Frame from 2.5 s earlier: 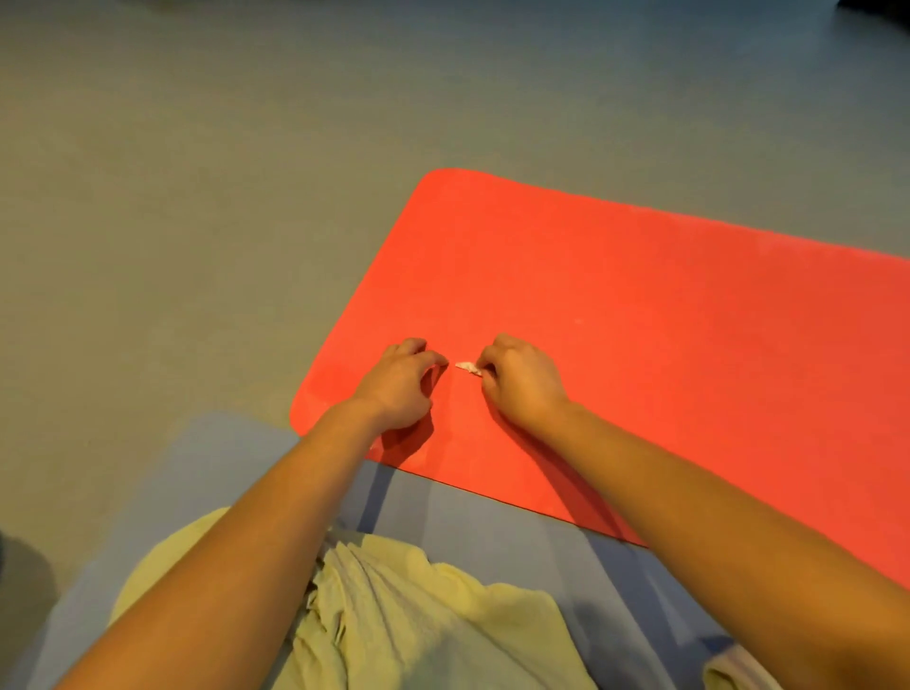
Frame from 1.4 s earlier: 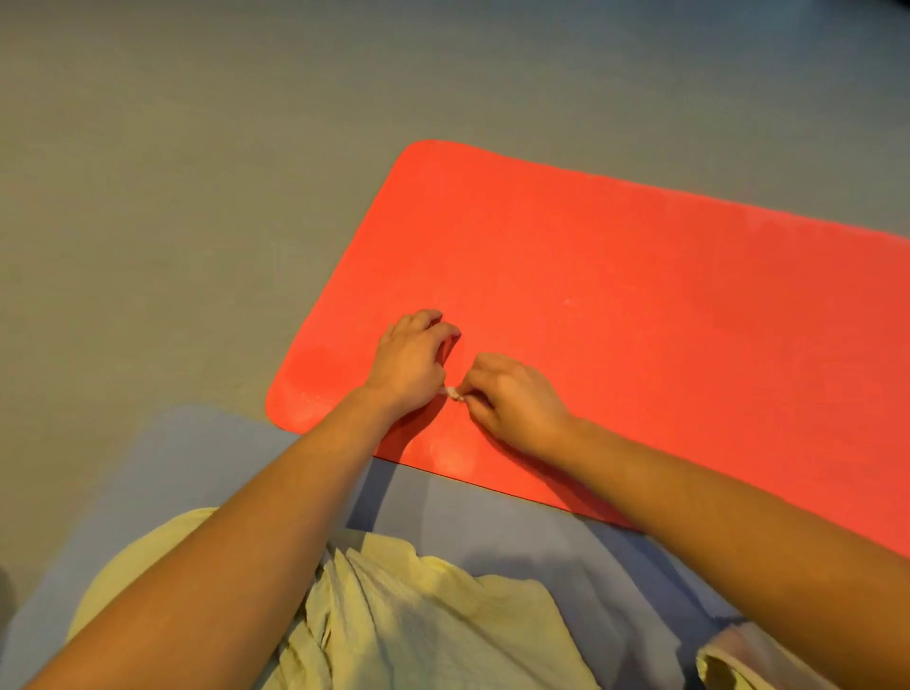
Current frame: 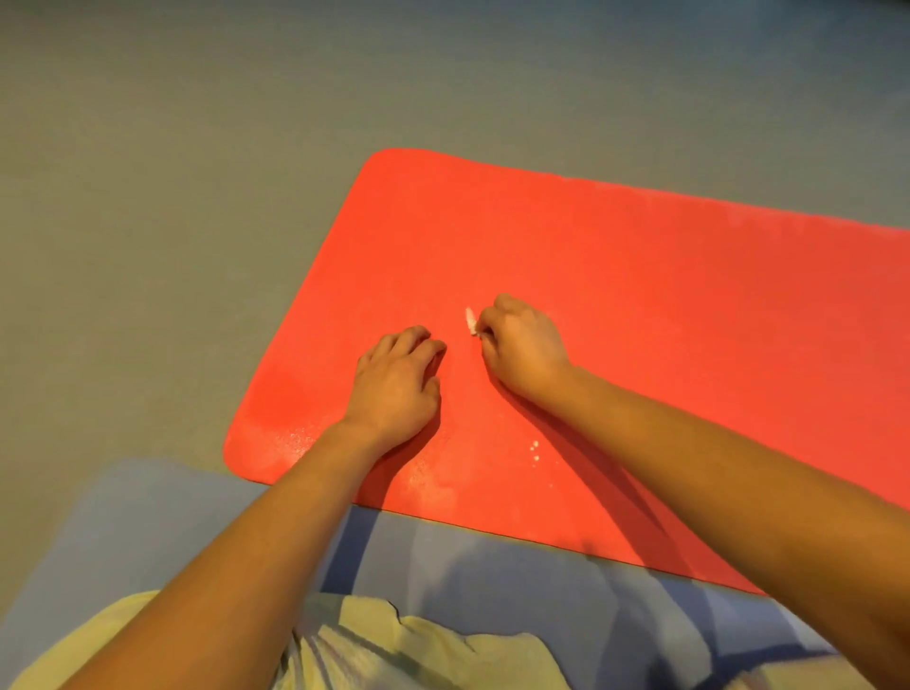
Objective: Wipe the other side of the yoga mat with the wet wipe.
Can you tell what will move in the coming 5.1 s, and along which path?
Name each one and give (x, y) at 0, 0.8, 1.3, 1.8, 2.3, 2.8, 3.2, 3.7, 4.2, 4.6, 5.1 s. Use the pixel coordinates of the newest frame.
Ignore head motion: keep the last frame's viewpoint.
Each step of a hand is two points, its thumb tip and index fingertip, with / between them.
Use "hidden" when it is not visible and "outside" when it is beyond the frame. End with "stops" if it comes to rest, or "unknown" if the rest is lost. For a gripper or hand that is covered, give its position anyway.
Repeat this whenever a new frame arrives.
white wet wipe: (472, 323) (476, 304) (493, 251) (506, 173) (509, 184) (516, 212) (519, 197) (516, 236) (504, 305) (505, 294) (507, 315)
left hand: (429, 382)/(440, 346) (464, 331)/(451, 327) (502, 278)/(482, 272) (502, 265)/(500, 236) (504, 262)/(500, 233) (499, 263)/(492, 242) (487, 262)/(490, 248) (480, 260)/(483, 255) (483, 271)/(482, 267) (479, 302)/(480, 296) (473, 403)/(469, 365)
right hand: (488, 336)/(485, 340) (492, 317)/(491, 318) (509, 265)/(504, 263) (525, 178)/(519, 179) (528, 187)/(522, 189) (533, 225)/(529, 225) (537, 206)/(532, 208) (537, 243)/(529, 244) (521, 315)/(518, 320) (526, 306)/(519, 308) (529, 322)/(521, 326)

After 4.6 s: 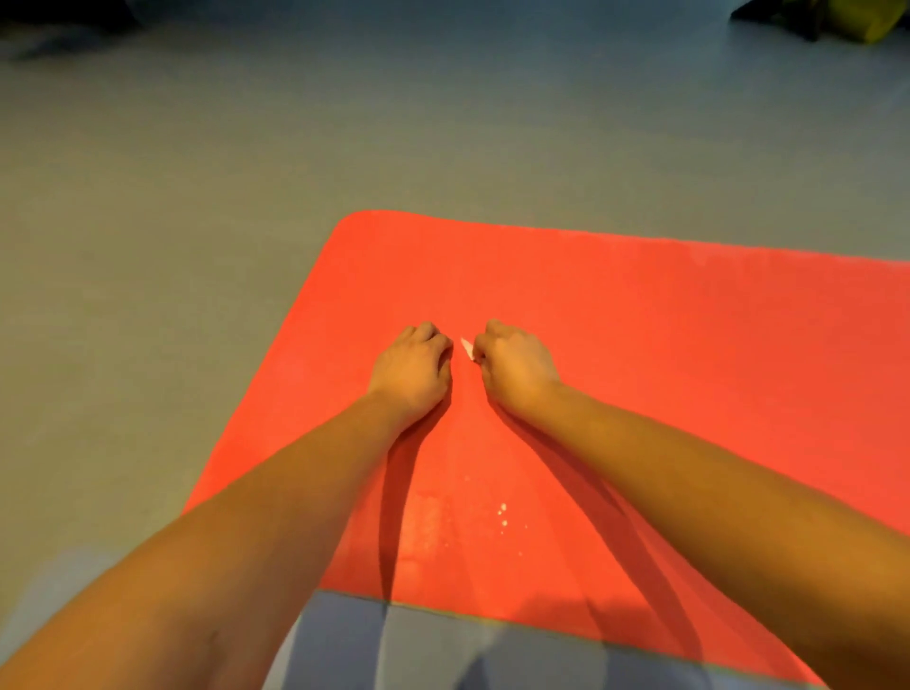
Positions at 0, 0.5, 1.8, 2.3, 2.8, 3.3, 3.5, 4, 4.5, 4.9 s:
white wet wipe: (469, 350) (471, 372) (455, 508) (472, 477) (471, 515) (471, 508) (476, 409) (477, 424) (485, 387) (493, 313)
left hand: (444, 359)/(446, 352) (438, 467)/(435, 426) (432, 485)/(437, 461) (439, 469)/(455, 452) (443, 473)/(462, 441) (449, 469)/(460, 419) (449, 466)/(460, 418) (450, 455)/(459, 416) (468, 436)/(463, 393) (467, 403)/(462, 393)
right hand: (490, 362)/(484, 363) (493, 378)/(486, 382) (480, 516)/(470, 513) (500, 487)/(488, 483) (500, 520)/(492, 517) (500, 521)/(489, 519) (499, 414)/(492, 414) (503, 435)/(499, 435) (501, 394)/(503, 397) (514, 318)/(507, 319)

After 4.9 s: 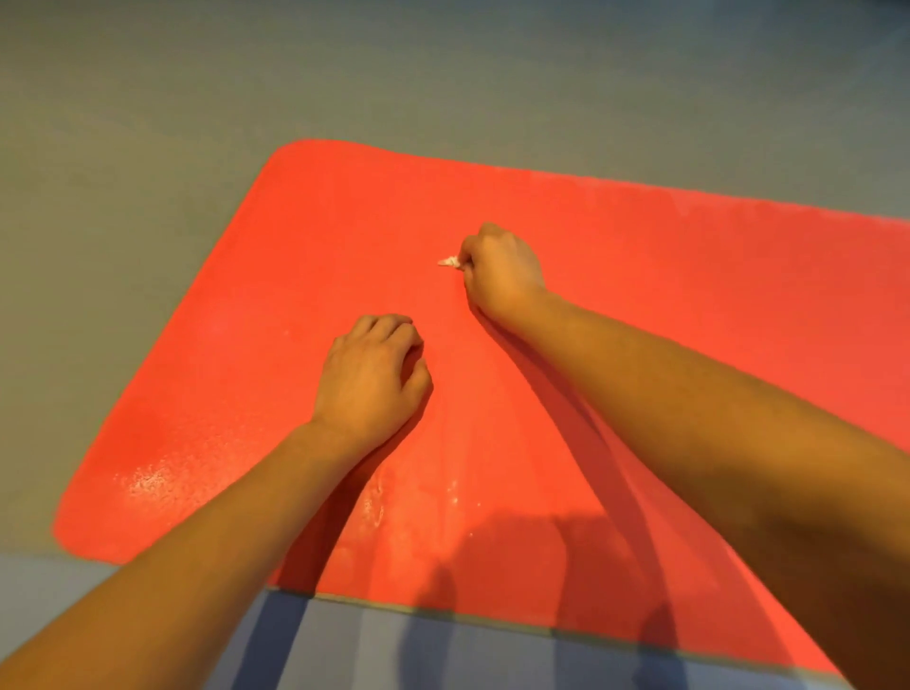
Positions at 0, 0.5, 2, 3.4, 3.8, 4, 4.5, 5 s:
white wet wipe: (452, 262) (459, 263) (468, 238) (459, 302) (445, 376) (459, 343) (445, 474) (436, 504)
left hand: (417, 364)/(413, 353) (429, 301)/(425, 287) (448, 289)/(445, 258) (431, 289)/(433, 276) (429, 292)/(431, 287) (430, 313)/(432, 300) (432, 402)/(433, 369) (410, 549)/(407, 434)
right hand: (475, 269)/(468, 269) (483, 271)/(473, 269) (490, 251)/(481, 250) (477, 311)/(472, 312) (462, 385)/(462, 392) (478, 350)/(474, 353) (469, 495)/(467, 498) (459, 517)/(455, 517)

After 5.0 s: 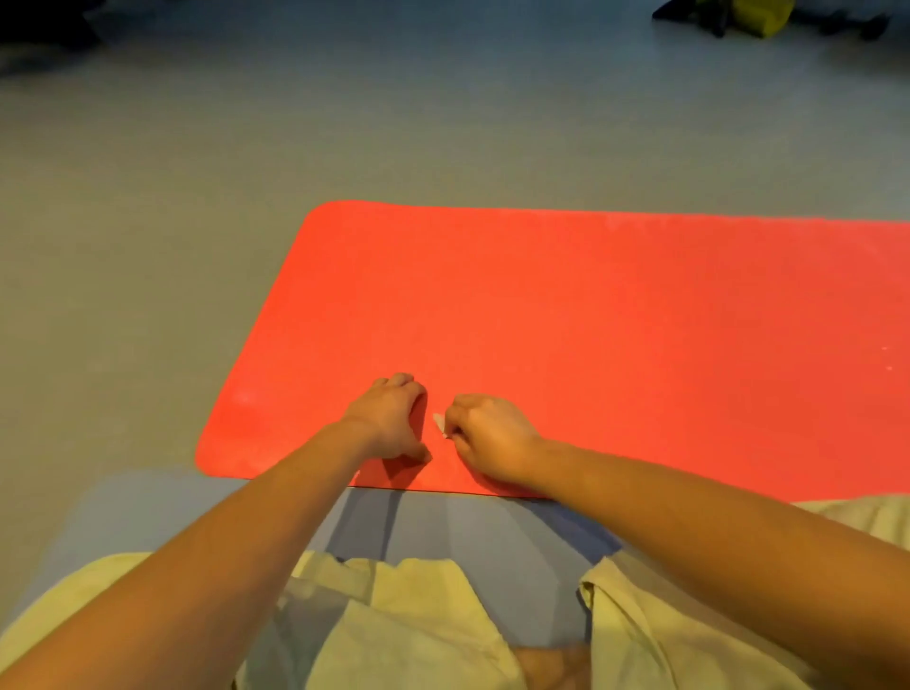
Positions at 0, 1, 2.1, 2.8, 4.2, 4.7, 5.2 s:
white wet wipe: (441, 424) (448, 406) (467, 369) (467, 333) (485, 232) (489, 230) (493, 209)
left hand: (427, 461)/(419, 392) (431, 470)/(425, 388) (438, 444)/(441, 361) (449, 393)/(445, 349) (478, 294)/(474, 273) stops
right hand: (456, 427)/(455, 435) (465, 412)/(462, 415) (485, 369)/(482, 373) (487, 331)/(482, 333) (502, 235)/(495, 236) (507, 239)/(500, 240) (509, 217)/(502, 218)

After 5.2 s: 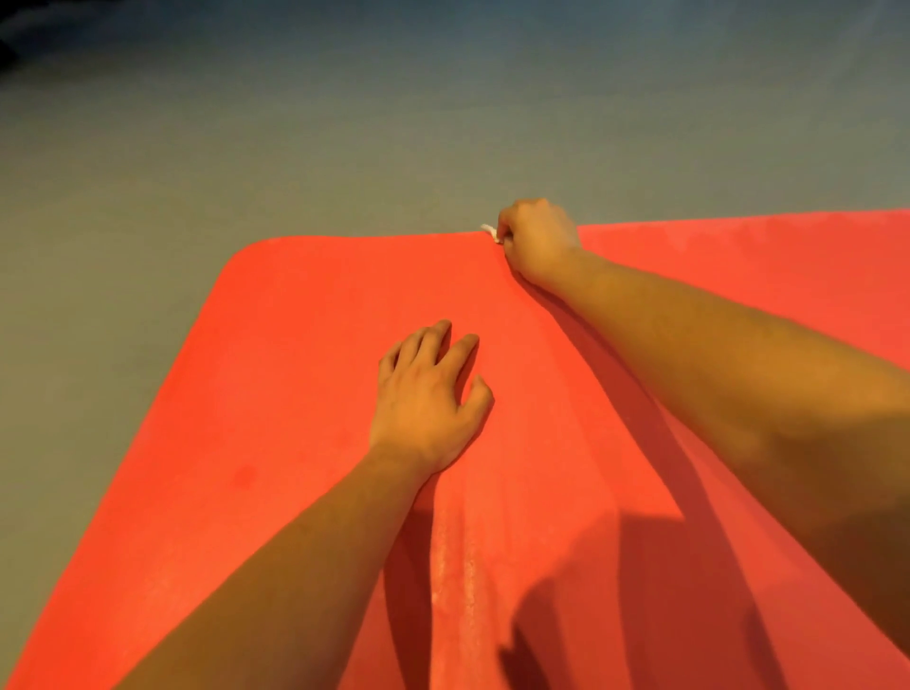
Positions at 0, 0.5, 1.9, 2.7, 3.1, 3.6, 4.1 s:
white wet wipe: (492, 232) (500, 359) (538, 538) (563, 658) outside hidden hidden
red yoga mat: (572, 438) (572, 438) (572, 438) (572, 438) (572, 438) (647, 436) (697, 421)
left hand: (477, 381)/(468, 339) (474, 383)/(464, 353) (473, 511)/(481, 474) outside/(480, 653) outside/(496, 685) outside outside
right hand: (518, 242)/(507, 244) (530, 366)/(521, 367) (571, 548)/(564, 550) (607, 679)/(590, 675) outside outside outside

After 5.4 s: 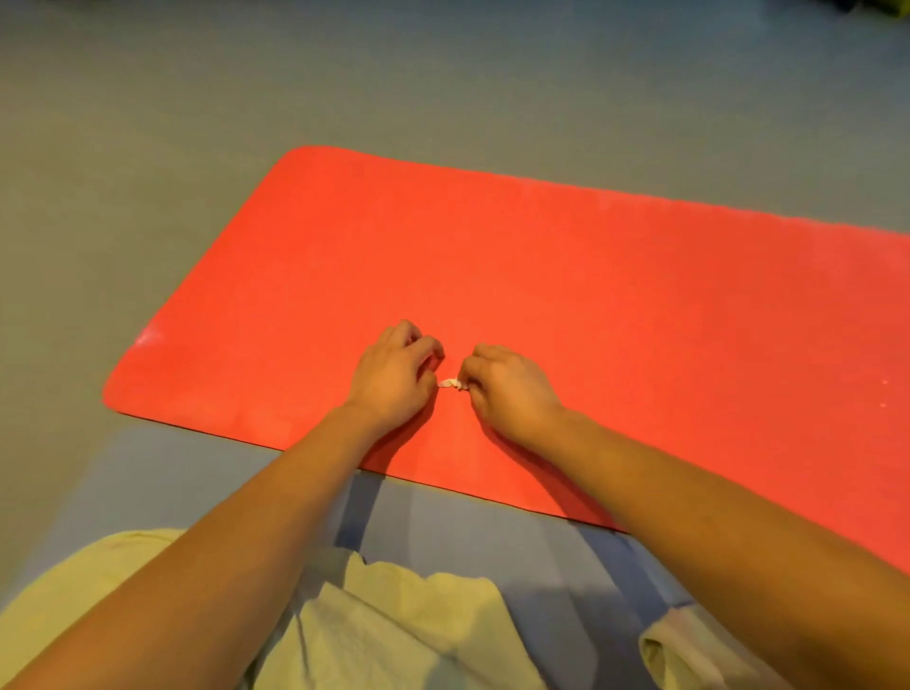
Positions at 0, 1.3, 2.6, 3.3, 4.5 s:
white wet wipe: (454, 383) (479, 256) (507, 202) (499, 261) (495, 328)
left hand: (427, 374)/(436, 359) (437, 363)/(452, 330) (488, 292)/(483, 270) (473, 288)/(475, 275) (469, 289)/(476, 279)
right hand: (475, 388)/(466, 388) (496, 261)/(493, 262) (524, 212)/(521, 213) (514, 274)/(513, 274) (512, 338)/(512, 346)

